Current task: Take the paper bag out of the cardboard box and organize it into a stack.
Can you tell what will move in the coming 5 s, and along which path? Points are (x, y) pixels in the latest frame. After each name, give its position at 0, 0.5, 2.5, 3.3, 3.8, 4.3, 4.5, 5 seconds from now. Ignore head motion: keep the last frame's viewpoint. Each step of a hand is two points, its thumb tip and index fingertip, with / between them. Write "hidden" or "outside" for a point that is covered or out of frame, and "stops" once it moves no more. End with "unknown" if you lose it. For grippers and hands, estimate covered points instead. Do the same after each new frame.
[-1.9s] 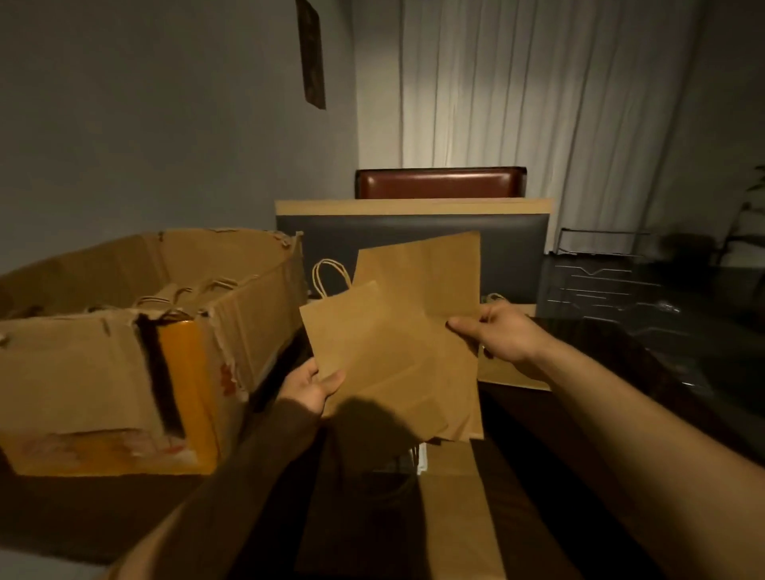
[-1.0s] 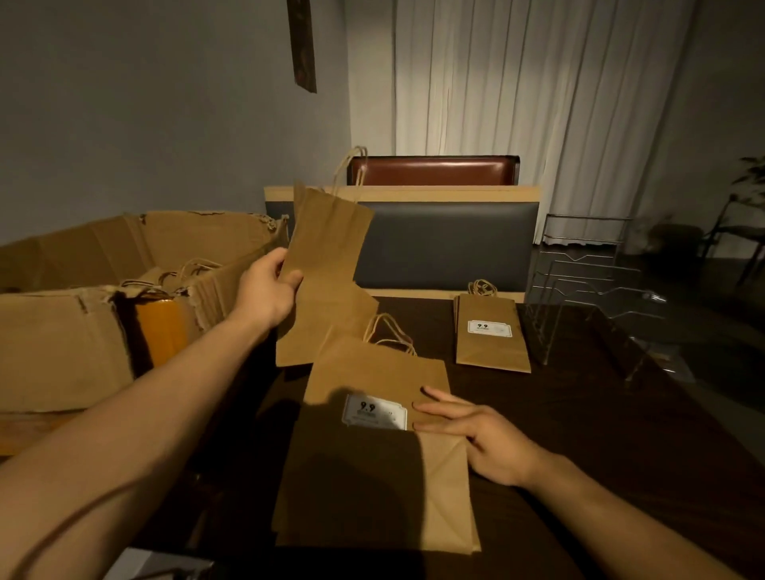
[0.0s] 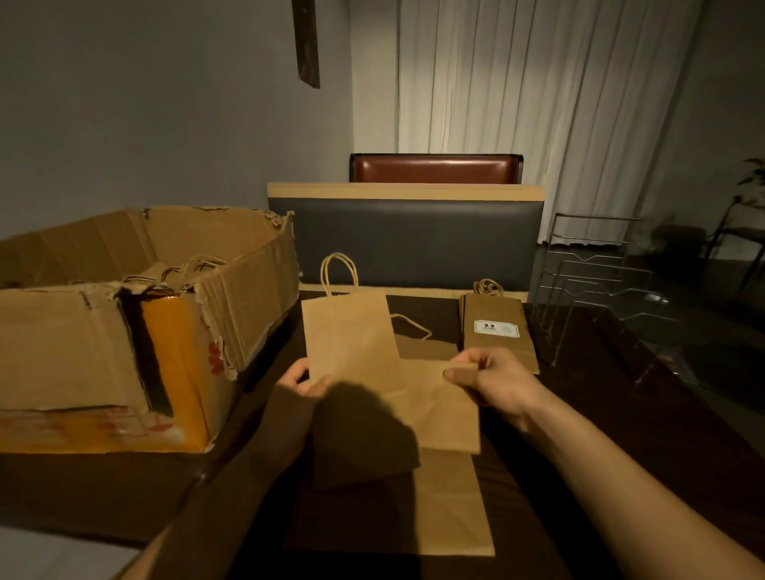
large brown paper bag: (428, 404) (455, 378) (432, 432) stops
small brown paper bag: (359, 389) (347, 407) (426, 354) (493, 321) (496, 321) (489, 336) stops
left hand: (332, 380)/(326, 361) (318, 387)/(317, 371) (370, 312)/(391, 316) (348, 383)/(364, 366) (351, 376)/(362, 371) (356, 375)/(364, 363) (365, 359)/(367, 330) (160, 230)/(179, 220)
right hand: (446, 372)/(443, 371) (482, 363)/(475, 338) (450, 363)/(447, 353) (502, 335)/(509, 324) (448, 346)/(466, 326) (454, 355)/(456, 334) (415, 339)/(411, 308) (210, 235)/(209, 228)

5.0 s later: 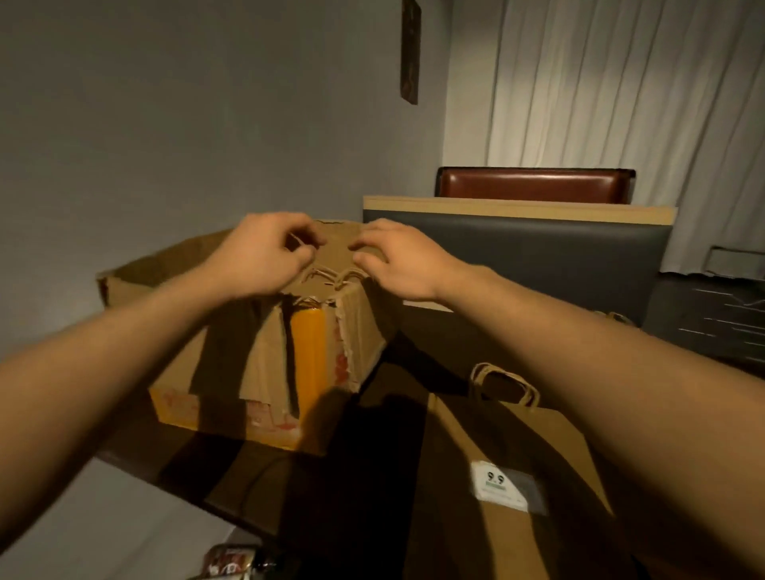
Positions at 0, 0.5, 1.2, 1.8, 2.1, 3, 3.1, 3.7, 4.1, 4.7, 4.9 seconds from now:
small brown paper bag: hidden hidden (317, 293) (314, 278) (298, 274) (254, 193) (251, 162) (301, 59) (508, 269) (566, 348) (622, 298)
bunch of large brown paper bags: hidden (288, 304) (269, 295) (269, 278) (251, 279) (220, 184) (224, 163) (321, 21) (480, 215) (491, 425) (489, 414)
large brown paper bag: hidden hidden hidden hidden hidden hidden hidden (321, 220) (497, 388) (490, 452) (489, 472)
left hand: (313, 247)/(327, 238) (262, 318)/(268, 289) (252, 292)/(236, 289) (264, 254)/(258, 257) (276, 252)/(284, 261) (235, 129)/(216, 142) (238, 105)/(238, 121) (254, 47)/(229, 48) (447, 273)/(441, 266) (436, 393)/(437, 389) (425, 396)/(436, 392)
right hand: (352, 254)/(347, 245) (333, 315)/(344, 307) (347, 289)/(336, 271) (344, 270)/(326, 252) (319, 273)/(298, 244) (290, 127)/(273, 100) (282, 85)/(264, 52) (377, 139)/(406, 93) (564, 345)/(591, 328) (650, 364)/(641, 345) (679, 326)/(654, 296)

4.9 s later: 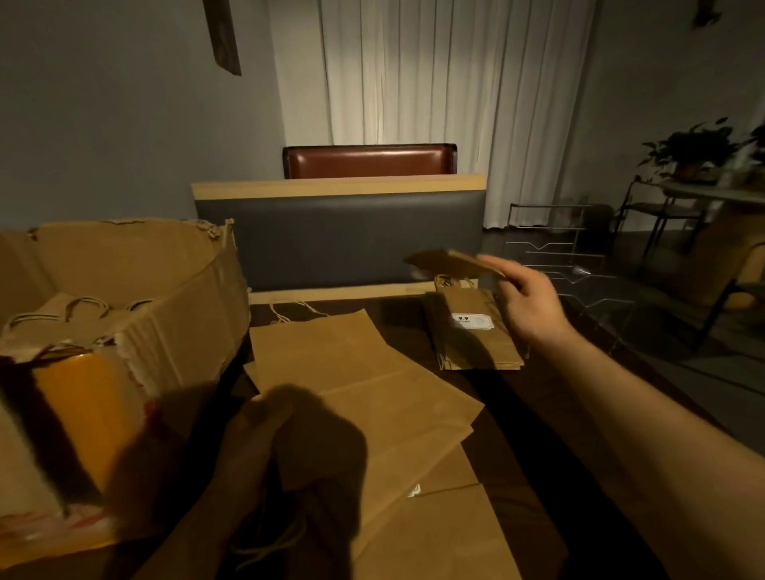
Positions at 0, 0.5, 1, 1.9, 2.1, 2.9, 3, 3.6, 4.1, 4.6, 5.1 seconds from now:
small brown paper bag: (454, 263) (462, 324) (472, 333) stops
bunch of large brown paper bags: (359, 407) (358, 411) (352, 397) (362, 419) (351, 414) (457, 346) (464, 352) (497, 305) (398, 370) (393, 400) (399, 501)
large brown paper bag: (363, 474) (369, 517) (408, 541) (405, 538) (413, 547) (392, 489) (394, 495) (338, 409) (288, 389) hidden hidden
stack of large brown paper bags: hidden hidden hidden hidden hidden hidden hidden (418, 567) (418, 567) (418, 567) (395, 518)
left hand: (289, 409)/(301, 401) (296, 407)/(295, 387) (298, 409)/(289, 400) (282, 391)/(287, 386) (276, 386)/(285, 364) (321, 454)/(285, 410) (310, 443)/(289, 426) (264, 317)/(272, 308) (260, 298)/(297, 287) (330, 364)/(304, 300) (304, 470)/(298, 453)
right hand: (500, 280)/(478, 256) (467, 351)/(470, 349) (398, 356)/(404, 355) (345, 345)/(331, 344) (325, 422)/(298, 421) (503, 330)/(502, 323) (508, 338)/(508, 332) (533, 310)/(515, 308) (452, 360)/(450, 335) (462, 358)/(468, 299) (454, 476)/(463, 437)

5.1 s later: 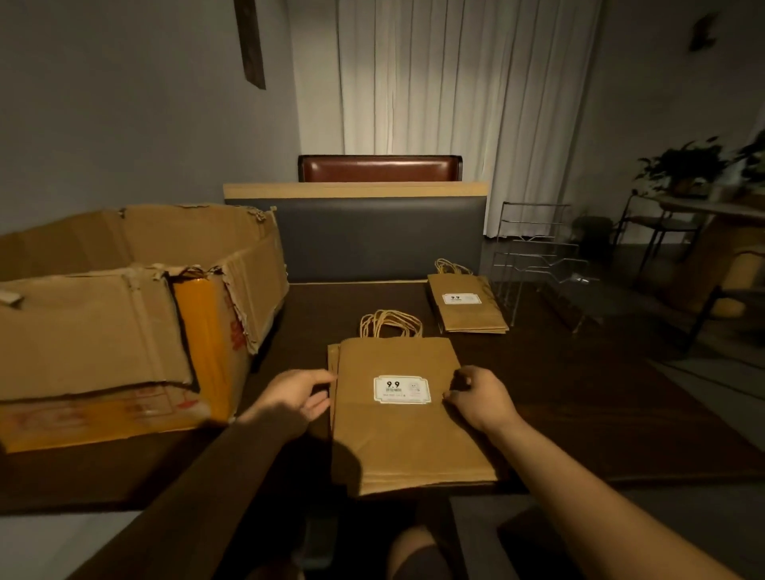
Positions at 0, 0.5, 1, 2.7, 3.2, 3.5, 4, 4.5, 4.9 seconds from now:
stack of large brown paper bags: (404, 416) (398, 303) (385, 321) (386, 373) stops
bunch of small brown paper bags: hidden hidden hidden hidden (161, 298) (162, 294) (165, 288) (171, 285) (141, 215)
left hand: (337, 381)/(331, 375) (360, 309)/(351, 282) (347, 371)/(339, 342) (182, 212)/(177, 176) unknown
right hand: (448, 392)/(456, 369) (448, 312)/(452, 296) (426, 359)/(436, 331) (223, 204)/(220, 188) (234, 278)/(241, 274) unknown

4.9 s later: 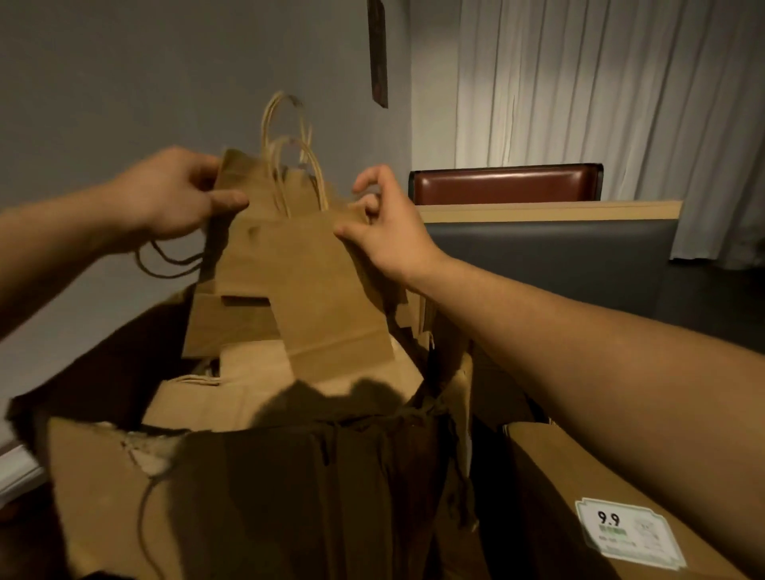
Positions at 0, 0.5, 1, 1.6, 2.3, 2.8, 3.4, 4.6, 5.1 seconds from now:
bunch of small brown paper bags: (305, 281) (286, 263) (514, 72) outside (695, 537) (703, 576) (738, 571) (724, 434) (667, 415)
left hand: (250, 191)/(257, 194) (257, 167)/(266, 149) outside outside (593, 510)/(604, 550) (567, 527)/(533, 487) (580, 567)/(497, 480) (687, 481)/(634, 415) (649, 520)/(610, 454)
right hand: (339, 225)/(351, 195) (328, 168)/(355, 111) (577, 150)/(516, 94) outside (726, 450)/(761, 506) (720, 475)/(704, 475) outside (755, 507)/(763, 448) (729, 532)/(728, 458)

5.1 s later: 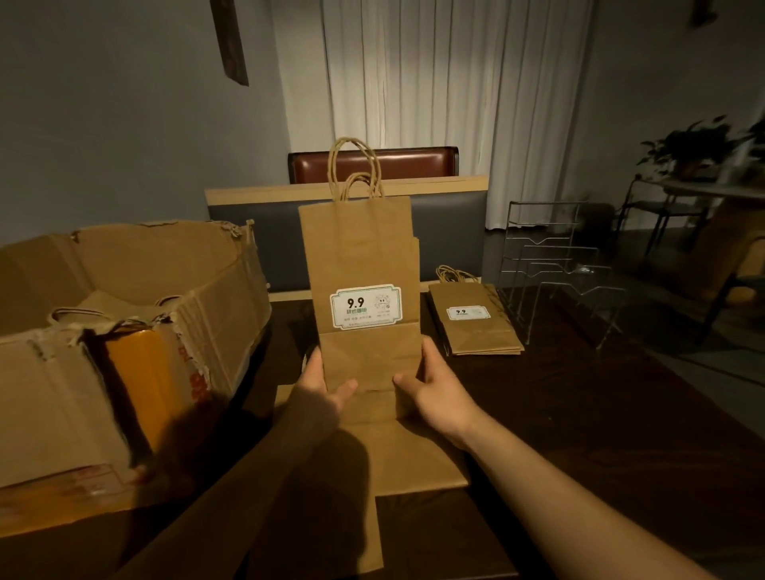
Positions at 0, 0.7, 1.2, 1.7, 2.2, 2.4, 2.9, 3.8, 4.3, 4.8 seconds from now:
bunch of small brown paper bags: (365, 309) (386, 305) (402, 303) (399, 326) (383, 326) (400, 319) (457, 299) (470, 312) (473, 317) (473, 317)
small brown paper bag: (317, 490) (317, 490) (317, 490) (317, 490) (317, 490) (317, 490) (317, 490) (317, 490) (317, 490) (281, 522)
left hand: (359, 380)/(344, 345) (361, 344)/(369, 336) (366, 394)/(361, 345) (365, 389)/(367, 343) (374, 369)/(355, 332) (389, 347)/(384, 318) (442, 314)/(447, 296) (458, 290)/(458, 299) (364, 300)/(348, 284) (280, 465)/(269, 423)
right hand: (396, 373)/(399, 329) (420, 371)/(420, 343) (440, 313)/(429, 316) (427, 345)/(428, 339) (400, 369)/(420, 316) (432, 351)/(439, 321) (488, 314)/(489, 286) (477, 328)/(497, 317) (395, 336)/(403, 313) (328, 418)/(340, 391)

